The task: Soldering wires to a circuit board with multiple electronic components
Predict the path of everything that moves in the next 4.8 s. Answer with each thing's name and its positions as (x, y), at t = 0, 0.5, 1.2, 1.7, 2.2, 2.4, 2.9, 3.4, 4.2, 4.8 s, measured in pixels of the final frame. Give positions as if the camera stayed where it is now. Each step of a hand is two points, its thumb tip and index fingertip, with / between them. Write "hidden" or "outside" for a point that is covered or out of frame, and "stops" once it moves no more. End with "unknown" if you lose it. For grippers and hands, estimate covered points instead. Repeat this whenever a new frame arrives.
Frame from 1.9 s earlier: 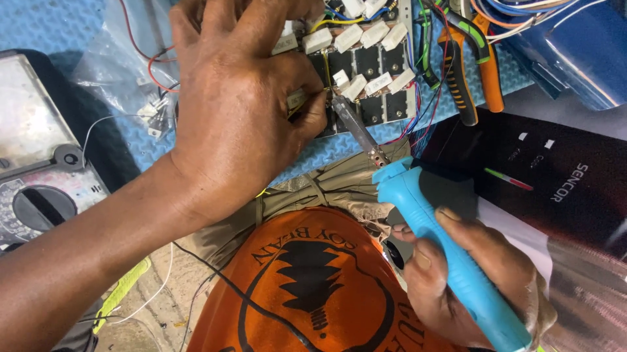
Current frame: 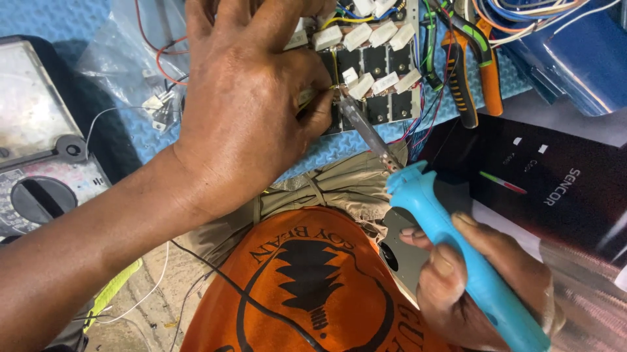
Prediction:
blue-handled soldering iron: (431, 213) (514, 247) (498, 252) (543, 233) (515, 236) (553, 239) (444, 203) (499, 62) (537, 26) (437, 147)
circuit board with white resistors and black transistors: (348, 59) (348, 59) (348, 59) (348, 59) (348, 59) (348, 59) (348, 59) (334, 62) (341, 61) (339, 59)
short yellow wire: (302, 108) (305, 127) stops
thin silver solder wire: (105, 110) (105, 110) (105, 110) (105, 110) (138, 122) hidden hidden hidden hidden (352, 238)
left hand: (322, 88)/(314, 95) (307, 183)/(310, 138) (288, 241)/(279, 240) (309, 271)/(346, 228) (177, 119)/(174, 120) (170, 139)/(182, 138) (326, 276)/(333, 264) (261, 41)/(250, 52) (236, 75)/(228, 73) (299, 231)/(309, 216)
right hand: (456, 232)/(419, 230) (546, 267)/(471, 242) (508, 159)/(490, 173) (527, 199)/(549, 219) (532, 267)/(569, 276) (536, 303)/(505, 247) (448, 270)/(417, 243) (385, 117)/(468, 107) (416, 114)/(497, 82) (410, 211)/(404, 197)

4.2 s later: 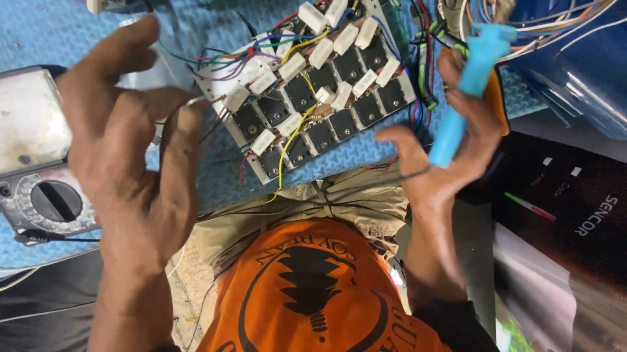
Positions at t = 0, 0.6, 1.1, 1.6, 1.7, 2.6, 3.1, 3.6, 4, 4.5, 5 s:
blue-handled soldering iron: (487, 49) (400, 166) (379, 173) (469, 253) (462, 247) (428, 225) (419, 209) (420, 207) (420, 207) (429, 207) (424, 209)
short yellow wire: (284, 152) (284, 152) (284, 152) (284, 152) (284, 152) (284, 152) (305, 114) (305, 117) (306, 119) (309, 122) hidden
thin silver solder wire: hidden (314, 255) hidden hidden hidden (137, 107) stops
left hand: (189, 112)/(191, 108) (256, 248)/(269, 233) (303, 221)/(313, 199) (153, 99)/(148, 113) (101, 89)/(106, 97) (154, 79)/(138, 48) (304, 139)/(287, 122) (293, 122)/(288, 130) (289, 125)/(290, 128) (295, 126)/(286, 137) (278, 124)/(283, 139)
right hand: (385, 133)/(454, 103) (376, 229)/(370, 215) (345, 224)/(371, 235) (479, 335)/(507, 284) (473, 329)/(497, 274) (447, 272)/(455, 235) (427, 238)/(441, 210) (429, 236)/(443, 204) (426, 228)/(435, 202) (436, 254)/(444, 211) (438, 268)/(436, 214)

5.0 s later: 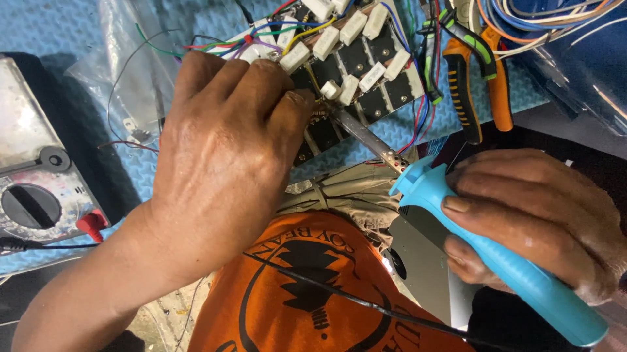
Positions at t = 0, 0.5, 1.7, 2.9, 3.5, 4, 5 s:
blue-handled soldering iron: (437, 198) (433, 195) (428, 199) (425, 193) (422, 193) (432, 204) (425, 192)
left hand: (282, 100)/(288, 118) (270, 106)/(279, 121) (305, 91)/(299, 103) (310, 96)/(293, 94) (290, 80)/(275, 120) (291, 88)/(279, 121) (296, 88)/(281, 120)
right hand: (448, 259)/(452, 202) (432, 233)/(444, 193) (436, 260)/(440, 209) (423, 230)/(438, 190) (426, 235)/(440, 194) (442, 234)/(460, 204) (433, 227)/(452, 192)

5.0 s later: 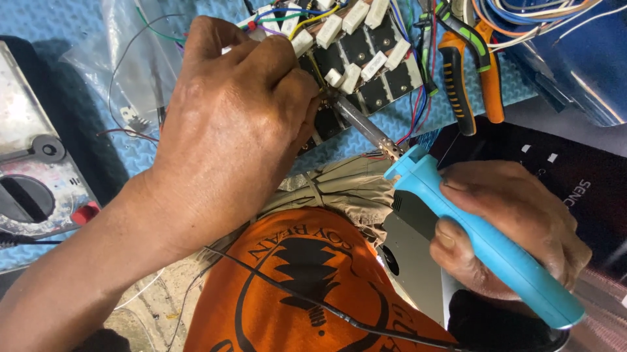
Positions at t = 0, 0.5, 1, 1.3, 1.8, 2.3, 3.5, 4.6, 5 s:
blue-handled soldering iron: (429, 186) (429, 182) (442, 201) (447, 214) (445, 209) (442, 205) (438, 204) (440, 200) (440, 197)
short yellow wire: hidden hidden (314, 85) (276, 161) (278, 166) (270, 168) stops
left hand: (301, 79)/(286, 111) (308, 73)/(287, 107) (300, 73)/(294, 86) (197, 42)/(273, 43) (291, 74)/(320, 70) (297, 81)/(317, 75) stops
right hand: (437, 220)/(456, 185) (439, 217)/(451, 183) (453, 235)/(476, 203) (464, 245)/(478, 219) (457, 233)/(467, 204) (457, 233)/(470, 200) (456, 242)/(466, 201) (458, 236)/(469, 196) (459, 235)/(468, 196)

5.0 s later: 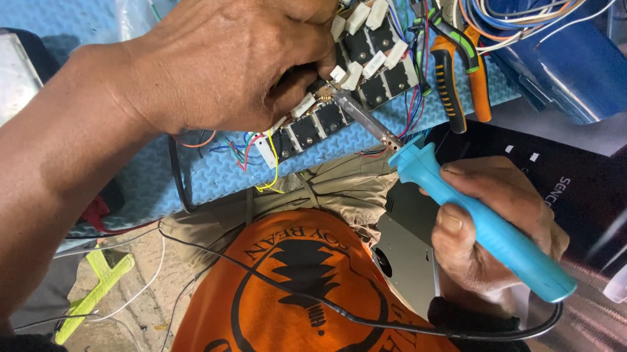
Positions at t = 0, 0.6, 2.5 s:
blue-handled soldering iron: (429, 177) (427, 176) (498, 183)
short yellow wire: (273, 154) (273, 154) (316, 127)
left hand: (302, 78)/(318, 75) (302, 78)/(317, 74) (286, 146)/(335, 131)
right hand: (447, 208)/(455, 176) (442, 207)/(455, 177) (508, 218)/(441, 192)

